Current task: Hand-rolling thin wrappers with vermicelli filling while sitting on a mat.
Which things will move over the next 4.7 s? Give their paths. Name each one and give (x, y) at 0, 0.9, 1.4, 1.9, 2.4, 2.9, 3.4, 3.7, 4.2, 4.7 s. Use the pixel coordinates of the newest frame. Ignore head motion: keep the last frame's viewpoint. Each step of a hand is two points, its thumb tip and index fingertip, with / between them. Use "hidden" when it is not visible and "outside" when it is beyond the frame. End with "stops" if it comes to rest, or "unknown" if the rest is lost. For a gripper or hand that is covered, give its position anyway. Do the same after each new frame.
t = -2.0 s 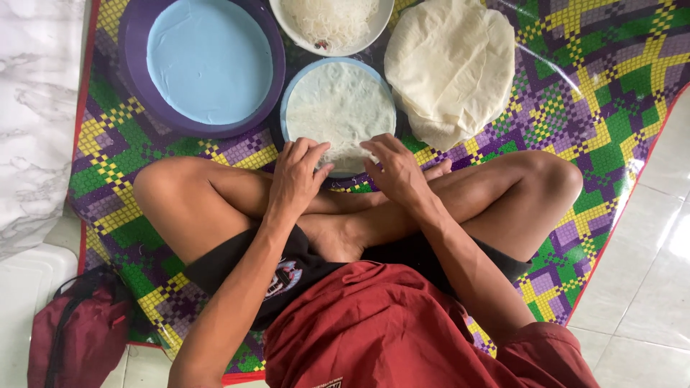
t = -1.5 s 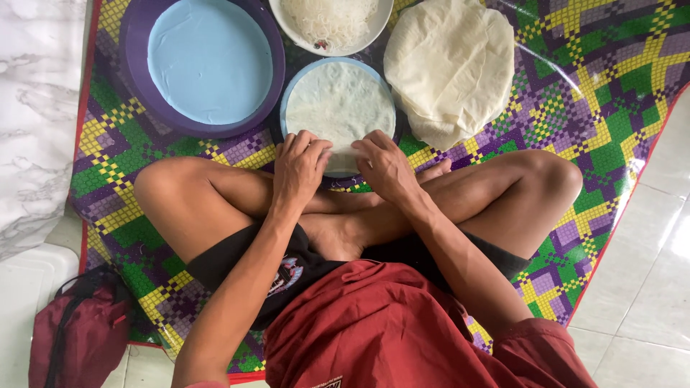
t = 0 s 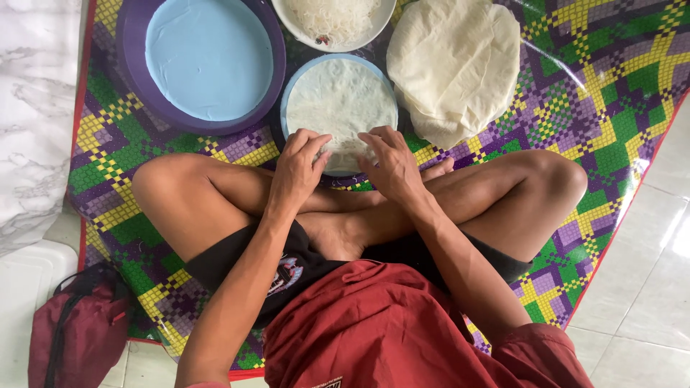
right hand: (359, 157)/(360, 136) (360, 159)/(354, 144) (349, 153)/(347, 141) (358, 144)/(352, 130) (360, 155)/(354, 142) (359, 156)/(353, 141) (358, 151)/(353, 142) (371, 151)/(366, 136) (359, 156)/(355, 144) (364, 142)/(361, 128)

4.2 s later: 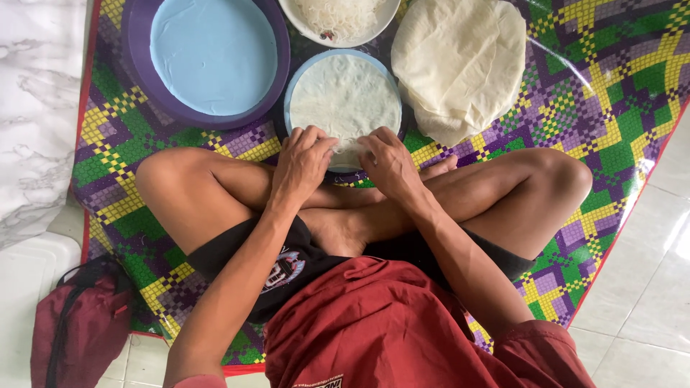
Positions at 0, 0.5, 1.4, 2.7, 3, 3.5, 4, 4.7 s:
left hand: (332, 153)/(335, 143) (331, 145)/(334, 134) (335, 16)/outside outside outside outside outside outside
right hand: (362, 154)/(358, 142) (367, 140)/(364, 126) outside outside outside outside outside outside

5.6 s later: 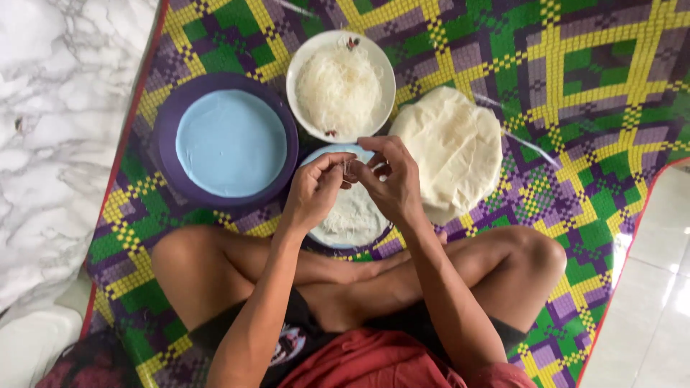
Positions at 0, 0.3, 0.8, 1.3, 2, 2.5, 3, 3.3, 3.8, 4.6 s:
pinch of vermicelli strands: (347, 168) (353, 216) (345, 227) hidden hidden hidden hidden hidden hidden hidden
left hand: (342, 166)/(358, 162) (351, 207)/(355, 202) (342, 228)/(342, 217) (339, 233)/(343, 202) (337, 234)/(335, 214) (334, 231)/(328, 211) (332, 234)/(329, 218) (336, 230)/(333, 220) (340, 235)/(338, 216) (340, 230)/(340, 219)
right hand: (355, 163)/(363, 141) (369, 204)/(345, 200) (367, 226)/(360, 218) (368, 229)/(356, 218) (352, 231)/(353, 216) (361, 232)/(361, 205) (372, 231)/(368, 218) (363, 230)/(360, 220) (360, 233)/(361, 213) (374, 220)/(366, 213)

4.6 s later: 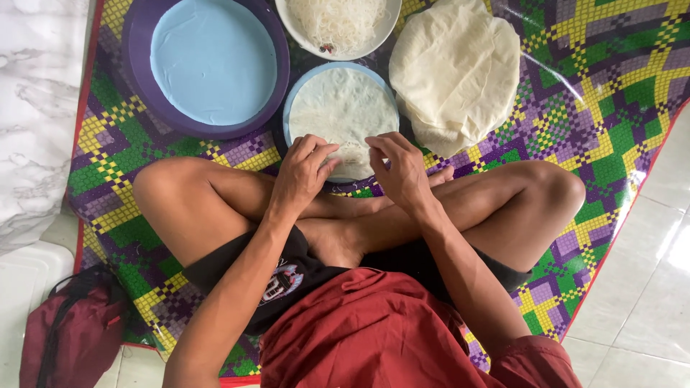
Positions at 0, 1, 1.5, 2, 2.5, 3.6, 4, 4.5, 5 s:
left hand: (339, 160)/(337, 149) (331, 152)/(333, 144) (337, 163)/(334, 154) (334, 166)/(331, 153) (314, 148)/(312, 133) (333, 161)/(330, 143) (332, 156)/(334, 149) (336, 159)/(341, 145) (328, 153)/(333, 140)
right hand: (375, 149)/(367, 140) (365, 155)/(360, 149) (361, 158)/(359, 149) (359, 162)/(354, 151) (376, 151)/(368, 139) (370, 159)/(366, 140) (371, 151)/(362, 143) (344, 161)/(342, 143) (370, 154)/(363, 148)

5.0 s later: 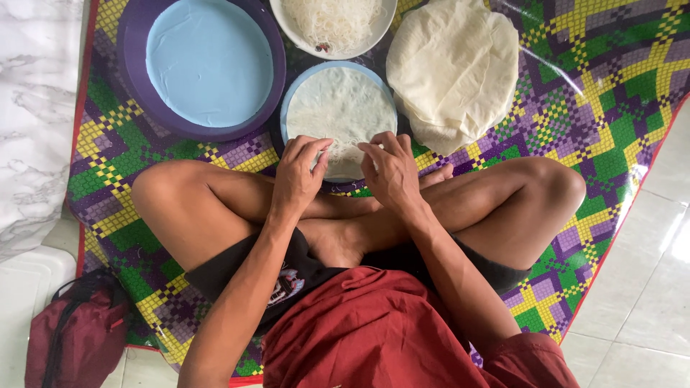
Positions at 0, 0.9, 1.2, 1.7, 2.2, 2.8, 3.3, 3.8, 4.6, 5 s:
pinch of vermicelli strands: hidden hidden outside outside outside outside outside (326, 30) (342, 150) hidden
left hand: (327, 153)/(332, 140) (304, 50)/(309, 26) (297, 18)/outside outside outside outside outside outside (332, 159)/(336, 148) (335, 152)/(331, 142)
right hand: (369, 154)/(362, 148) (343, 21)/(346, 1) outside outside outside (348, 7)/outside outside (352, 11)/(326, 22) (358, 148)/(351, 140) (364, 143)/(357, 135)

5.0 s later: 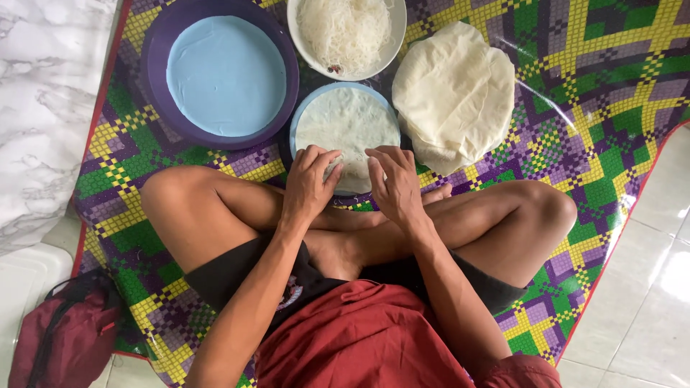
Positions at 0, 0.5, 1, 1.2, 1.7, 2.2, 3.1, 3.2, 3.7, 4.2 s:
left hand: (342, 165)/(339, 156) (345, 167)/(348, 153) (350, 170)/(350, 165) (349, 168)/(347, 167) (341, 165)/(340, 164) (340, 173)/(338, 156) (337, 169)/(328, 151) (343, 174)/(332, 156) (334, 174)/(337, 157) (338, 178)/(338, 160)
right hand: (370, 158)/(364, 151) (353, 169)/(356, 151) (356, 167)/(355, 151) (358, 167)/(357, 155) (359, 162)/(355, 159) (359, 172)/(355, 161) (367, 179)/(364, 155) (364, 182)/(367, 156) (369, 175)/(366, 156) (367, 178)/(363, 161)

